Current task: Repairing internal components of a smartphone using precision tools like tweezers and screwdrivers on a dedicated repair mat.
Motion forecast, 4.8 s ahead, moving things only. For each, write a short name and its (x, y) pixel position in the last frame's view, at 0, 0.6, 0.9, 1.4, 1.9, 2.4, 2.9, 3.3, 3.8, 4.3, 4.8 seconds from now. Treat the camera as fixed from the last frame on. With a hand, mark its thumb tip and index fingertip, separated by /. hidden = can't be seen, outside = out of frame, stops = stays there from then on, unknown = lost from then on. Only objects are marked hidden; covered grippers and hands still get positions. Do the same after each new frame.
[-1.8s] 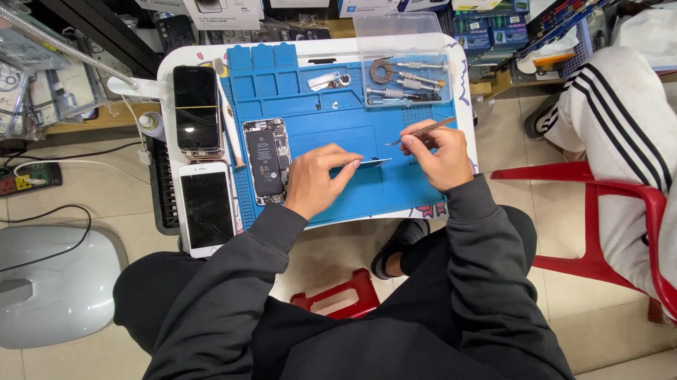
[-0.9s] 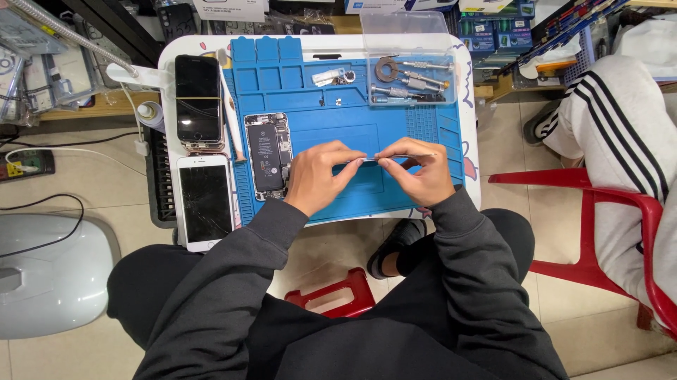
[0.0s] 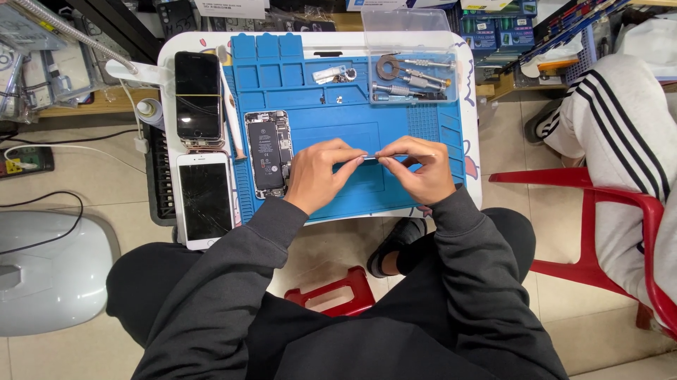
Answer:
detached phone screen panel: (362, 159) (362, 160) (362, 160) (368, 160) (369, 162) (369, 161) (369, 160) (366, 158) (352, 158) (341, 158) (344, 157)
metal tweezers: (402, 156) (402, 156) (406, 156) (495, 145) (480, 137) (478, 137) (479, 138) (433, 142) (422, 110) (422, 120) (422, 120)
left hand: (360, 158)/(366, 154) (360, 157)/(365, 155) (360, 158)/(365, 156) (361, 160)/(364, 161) (361, 159)/(363, 164) (361, 159)/(363, 164) (361, 157)/(363, 162) (356, 157)/(362, 155) (331, 159)/(336, 151) (309, 165)/(316, 157) (305, 164)/(316, 157)
right hand: (382, 157)/(378, 157) (382, 157)/(379, 157) (383, 157)/(381, 156) (476, 144)/(477, 141) (467, 135)/(466, 129) (464, 135)/(463, 131) (465, 136)/(467, 131) (427, 140)/(417, 132) (403, 136)/(413, 115) (378, 158)/(373, 151) (379, 153)/(377, 153)

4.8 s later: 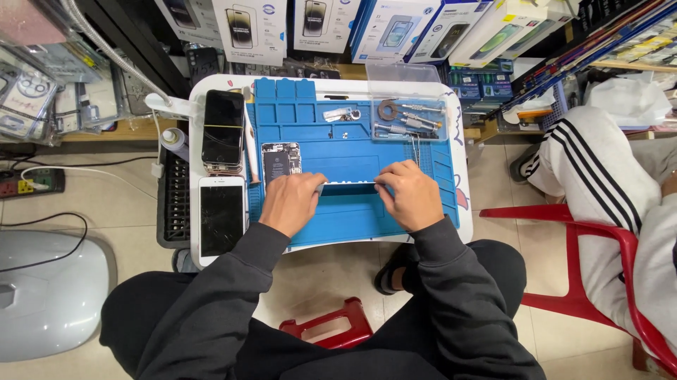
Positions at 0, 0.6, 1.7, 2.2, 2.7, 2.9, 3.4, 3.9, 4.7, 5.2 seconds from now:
silver precision screwdriver: (416, 123) (416, 123) (416, 123) (416, 122) (418, 119) (421, 120) (385, 147) (366, 161) (358, 167) (358, 167)
left hand: (313, 192)/(323, 186) (314, 193)/(323, 188) (349, 183)/(352, 175) (350, 185)/(345, 181) (348, 185)/(342, 181) (349, 185)/(343, 181) (349, 184)/(343, 180) (349, 185)/(335, 179) stops
right hand: (380, 184)/(378, 184) (384, 194)/(383, 199) (373, 176)/(375, 179) (417, 123)/(417, 122) (421, 125)/(422, 115) (414, 126)/(418, 113) (381, 147)/(380, 144) (349, 165)/(359, 159) (345, 171)/(354, 164) (344, 173)/(352, 165)

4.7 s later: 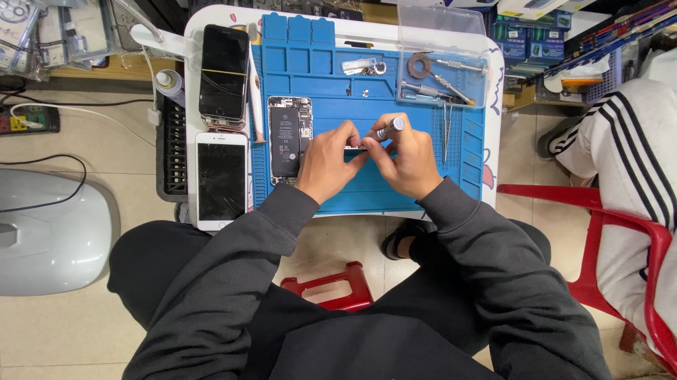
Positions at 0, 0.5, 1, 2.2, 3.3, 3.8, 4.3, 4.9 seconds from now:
right hand: (366, 137)/(376, 130) (364, 139)/(374, 131) (360, 139)/(368, 132) (373, 133)/(373, 126) (375, 137)/(375, 129) (380, 134)/(376, 127) (371, 136)/(375, 122) (380, 131)/(376, 122)

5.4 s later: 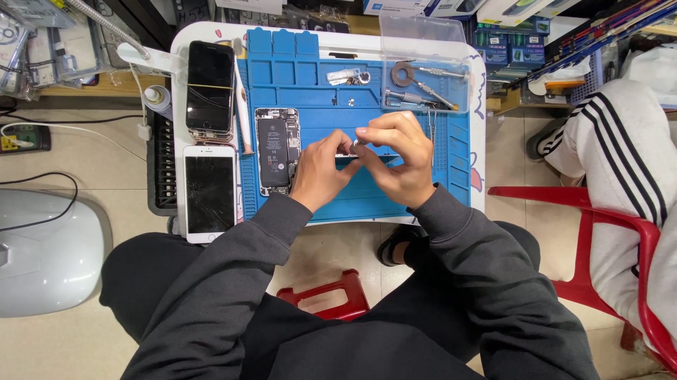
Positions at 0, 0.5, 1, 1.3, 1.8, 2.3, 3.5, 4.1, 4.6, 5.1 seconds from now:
detached phone screen panel: (350, 157) (354, 157) (350, 156) (349, 156) (352, 156) (355, 155) (366, 155) (371, 159) stops
silver precision screwdriver: (358, 144) (357, 141) (359, 133) (358, 135) (363, 131) (386, 116) (389, 114) (462, 85) (445, 80) (430, 87)
left hand: (359, 163)/(349, 155) (358, 164)/(348, 156) (362, 160)/(356, 152) (357, 162)/(354, 151) (359, 163)/(354, 155) (368, 155)/(363, 150) (365, 150)/(367, 151) stops
right hand: (358, 143)/(356, 132) (360, 141)/(358, 129) (353, 148)/(362, 109) (356, 149)/(362, 111) (359, 143)/(371, 104) (381, 121)/(409, 79) (378, 122)/(404, 78) (461, 64)/(470, 78) (437, 82)/(440, 70) (442, 86)/(434, 80)

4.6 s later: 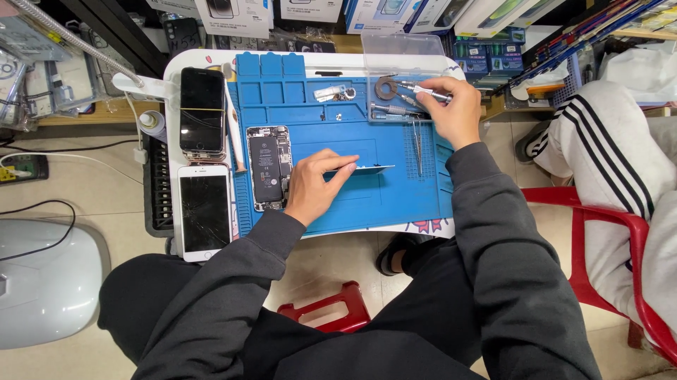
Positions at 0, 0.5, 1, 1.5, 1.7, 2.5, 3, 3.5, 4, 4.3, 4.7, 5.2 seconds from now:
metal tweezers: (418, 148) (418, 148) (416, 132) (433, 154) (430, 146) (406, 160) (395, 166) stops
silver precision screwdriver: (425, 92) (411, 99) (419, 98) stops
right hand: (420, 94)/(421, 83) (424, 97)/(416, 93) (419, 151)/(412, 136) (424, 148)/(421, 148) (413, 149)/(421, 158) (383, 157)/(378, 158) (371, 160)/(367, 161) (373, 157)/(367, 163) stops

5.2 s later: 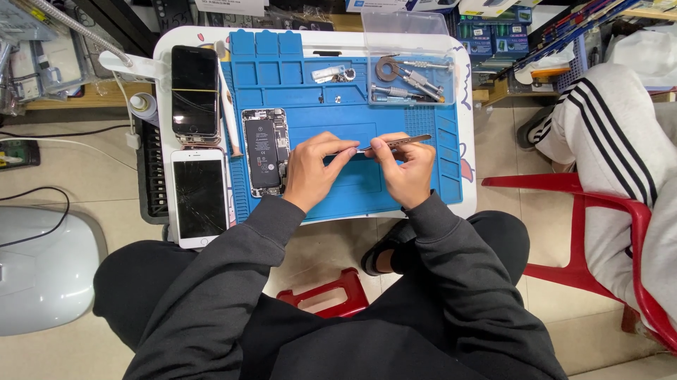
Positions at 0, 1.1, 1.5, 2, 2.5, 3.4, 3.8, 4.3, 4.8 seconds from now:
metal tweezers: (396, 144) (477, 136) (476, 136) (478, 139) (425, 133) (413, 127) stops
left hand: (351, 147)/(359, 144) (354, 150)/(355, 152) (355, 149)/(356, 151) (355, 158)/(358, 148) (330, 156)/(340, 145) (311, 158)/(329, 145) (316, 156)/(334, 142) (322, 159)/(342, 149) (318, 163)/(338, 152)
right hand: (375, 137)/(370, 148) (463, 128)/(456, 134) (462, 129)/(457, 135) (461, 125)/(458, 123) (417, 128)/(415, 117) (427, 137)/(413, 115) (433, 89)/(429, 85) (427, 79)/(425, 75) (425, 82)/(431, 75)

